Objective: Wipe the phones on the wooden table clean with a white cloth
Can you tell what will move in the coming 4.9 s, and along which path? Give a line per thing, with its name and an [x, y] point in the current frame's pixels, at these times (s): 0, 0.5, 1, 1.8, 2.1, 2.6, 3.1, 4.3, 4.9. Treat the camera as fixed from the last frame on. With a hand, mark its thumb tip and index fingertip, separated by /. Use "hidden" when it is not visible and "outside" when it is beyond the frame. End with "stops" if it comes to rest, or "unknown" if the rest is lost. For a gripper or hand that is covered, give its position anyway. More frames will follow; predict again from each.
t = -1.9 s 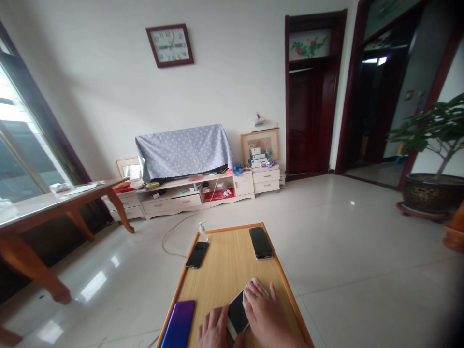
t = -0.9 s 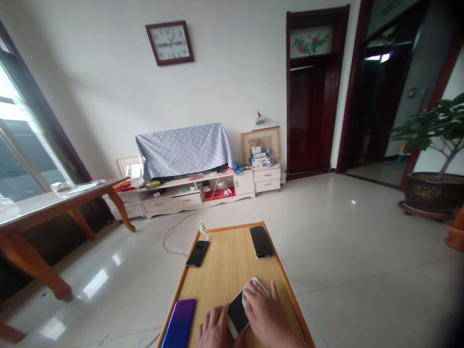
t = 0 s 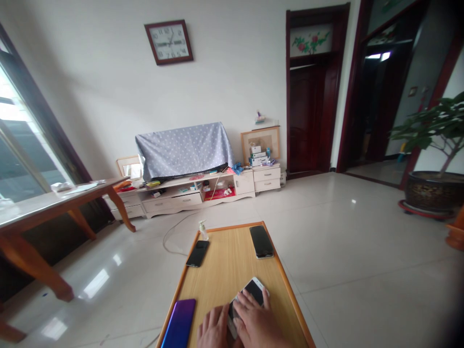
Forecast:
small white cloth: [236, 309] [238, 307] [244, 301] [242, 309] [243, 309] [242, 313] [244, 310] [237, 313] hidden
right hand: [238, 318]/[230, 304] [238, 319]/[233, 301] [243, 314]/[238, 298] [242, 318]/[236, 305] [243, 321]/[238, 306] [242, 328]/[236, 309] [243, 322]/[237, 309] [237, 324]/[229, 317] [234, 330]/[227, 328]

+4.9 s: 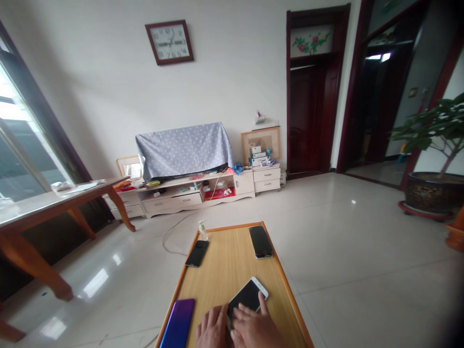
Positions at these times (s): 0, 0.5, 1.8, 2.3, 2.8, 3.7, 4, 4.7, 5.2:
small white cloth: hidden hidden [245, 314] [247, 314] [248, 313] [248, 308] [249, 310] [249, 303] [253, 301]
right hand: [233, 330]/[225, 327] [236, 329]/[230, 323] [243, 324]/[239, 307] [242, 327]/[240, 308] [244, 321]/[242, 307] [245, 319]/[242, 301] [245, 321]/[243, 304] [247, 316]/[245, 296] [249, 313]/[248, 294]

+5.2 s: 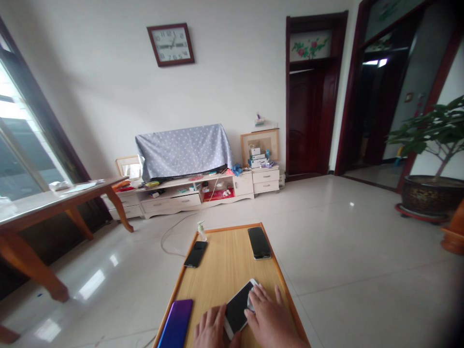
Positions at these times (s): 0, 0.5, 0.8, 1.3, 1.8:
small white cloth: [251, 301] [249, 305] [240, 316] [247, 311] [249, 311]
right hand: [247, 312]/[246, 294] [244, 312]/[243, 301] [235, 336]/[237, 312] [241, 333]/[245, 306] [243, 328]/[245, 306]

